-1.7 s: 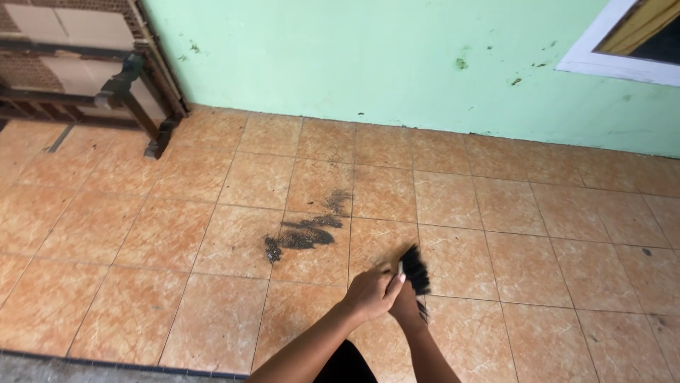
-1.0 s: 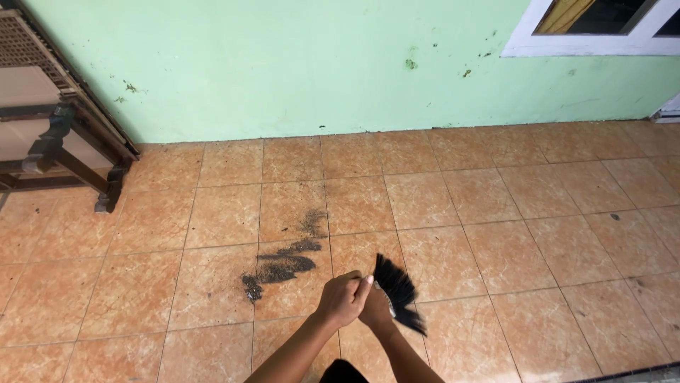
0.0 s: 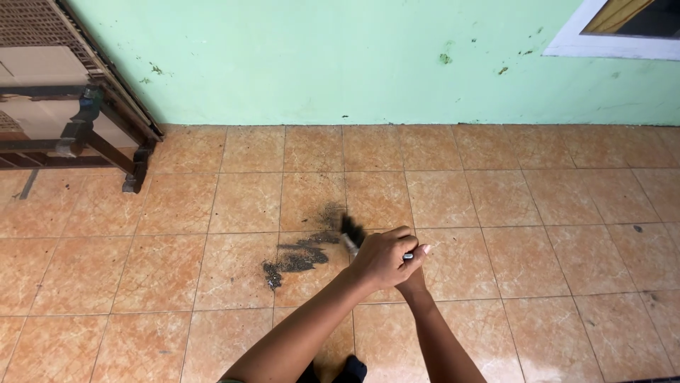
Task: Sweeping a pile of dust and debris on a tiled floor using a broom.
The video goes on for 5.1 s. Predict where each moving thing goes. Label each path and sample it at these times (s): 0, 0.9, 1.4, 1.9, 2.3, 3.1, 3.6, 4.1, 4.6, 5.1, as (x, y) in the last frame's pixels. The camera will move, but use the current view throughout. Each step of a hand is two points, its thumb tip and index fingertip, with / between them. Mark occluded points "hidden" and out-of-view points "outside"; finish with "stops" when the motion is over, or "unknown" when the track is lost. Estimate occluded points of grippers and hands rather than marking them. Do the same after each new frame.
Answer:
broom with black bristles: (351, 236) (306, 263) (276, 244) (377, 261) (347, 252) (307, 218) (374, 251) (316, 227) (284, 205) (376, 237)
left hand: (427, 250)/(411, 257) (297, 281)/(303, 295) (331, 259)/(329, 272) (374, 287)/(375, 290) (339, 287)/(340, 289) (377, 277)/(370, 275) (372, 274)/(371, 279) (334, 276)/(331, 280) (357, 264)/(353, 262) (368, 264)/(366, 266)
right hand: (387, 251)/(385, 245) (298, 297)/(305, 291) (315, 277)/(323, 269) (366, 292)/(368, 288) (330, 293)/(333, 288) (362, 265)/(349, 254) (364, 282)/(366, 275) (323, 270)/(324, 273) (339, 260)/(332, 246) (373, 259)/(364, 263)

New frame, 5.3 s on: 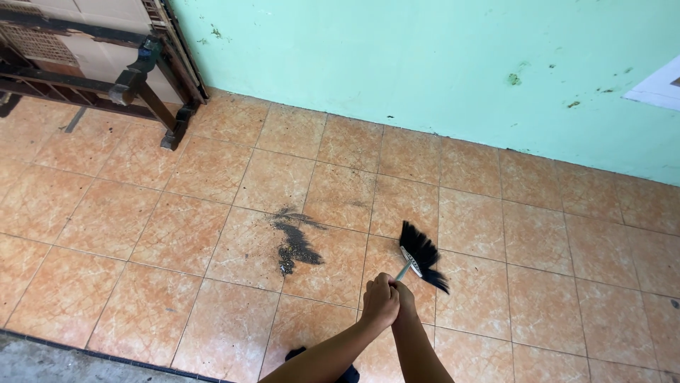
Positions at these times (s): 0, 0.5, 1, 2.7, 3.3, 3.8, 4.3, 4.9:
broom with black bristles: (413, 260) (371, 227) (323, 191) (323, 140) (418, 201) (363, 169) (347, 150) (428, 210)
left hand: (393, 288)/(392, 284) (359, 288)/(359, 297) (408, 283)/(396, 293) (430, 222)/(404, 229) (412, 232)/(408, 241) (378, 226)/(371, 237) (417, 243)/(398, 245) (415, 240)/(411, 251)
right hand: (391, 280)/(383, 281) (360, 289)/(354, 296) (392, 289)/(384, 291) (416, 259)/(400, 237) (396, 262)/(399, 249) (374, 233)/(363, 241) (399, 235)/(384, 235) (402, 245)/(387, 250)

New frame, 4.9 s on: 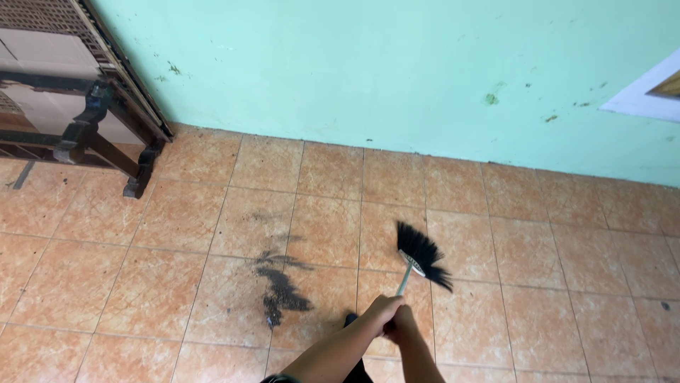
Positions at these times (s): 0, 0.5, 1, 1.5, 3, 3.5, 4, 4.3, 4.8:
broom with black bristles: (413, 261) (382, 201) (304, 192) (411, 154) (354, 154) (417, 196) (372, 158) (328, 153) (363, 133)
left hand: (404, 299)/(400, 308) (375, 261)/(379, 271) (406, 220)/(394, 234) (444, 216)/(432, 223) (401, 216)/(386, 221) (406, 222)/(404, 235) (366, 210)/(372, 221) (371, 200)/(368, 213) (421, 190)/(403, 199)
right hand: (390, 299)/(375, 306) (370, 266)/(362, 277) (393, 231)/(388, 238) (430, 219)/(421, 224) (392, 221)/(385, 223) (385, 235)/(387, 239) (365, 212)/(359, 222) (368, 205)/(363, 214) (405, 192)/(396, 196)

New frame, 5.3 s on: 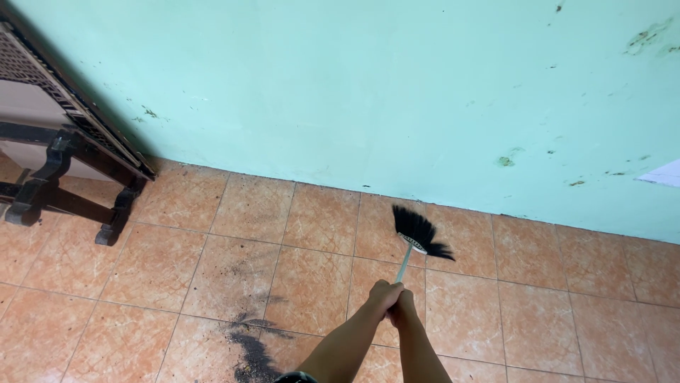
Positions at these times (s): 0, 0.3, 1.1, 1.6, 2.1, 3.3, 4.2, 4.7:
broom with black bristles: (413, 240) (388, 222) (314, 215) (317, 199) (381, 235) (333, 205) (293, 219) (304, 199)
left hand: (402, 284)/(392, 289) (372, 278)/(374, 280) (336, 278)/(337, 285) (376, 273)/(365, 275) (376, 280)/(374, 287) (352, 270)/(344, 273) (336, 279)/(336, 293) (384, 280)/(358, 278)
right hand: (400, 285)/(386, 290) (370, 279)/(361, 284) (334, 278)/(330, 290) (367, 272)/(355, 274) (371, 281)/(362, 285) (349, 270)/(341, 275) (336, 278)/(328, 292) (360, 280)/(350, 281)

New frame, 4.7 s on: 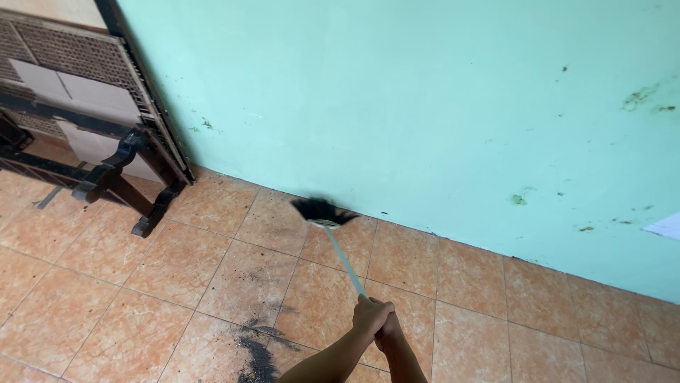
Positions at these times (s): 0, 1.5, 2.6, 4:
broom with black bristles: (325, 223) (290, 303) (328, 328) (330, 351)
left hand: (392, 304)/(368, 301) outside outside outside
right hand: (370, 303)/(360, 303) outside outside outside

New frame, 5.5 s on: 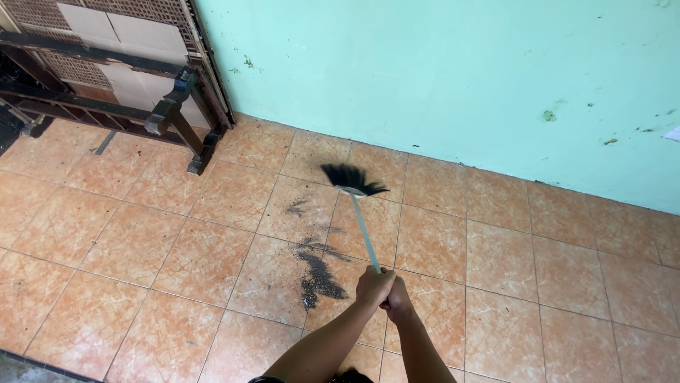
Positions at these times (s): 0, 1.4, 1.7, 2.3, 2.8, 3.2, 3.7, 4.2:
broom with black bristles: (351, 190) (358, 255) (310, 245) (294, 217) (369, 279) (341, 267) (284, 253) (333, 221)
left hand: (391, 272)/(376, 275) (358, 312)/(356, 320) (323, 311)/(322, 317) (344, 316)/(329, 312) (351, 329)/(351, 339) (323, 326)/(328, 336) (328, 320)/(321, 325) (355, 306)/(343, 303)
right hand: (379, 275)/(371, 275) (355, 315)/(347, 322) (320, 313)/(313, 320) (331, 323)/(330, 310) (343, 336)/(339, 341) (315, 334)/(311, 342) (319, 328)/(315, 333) (341, 311)/(335, 305)

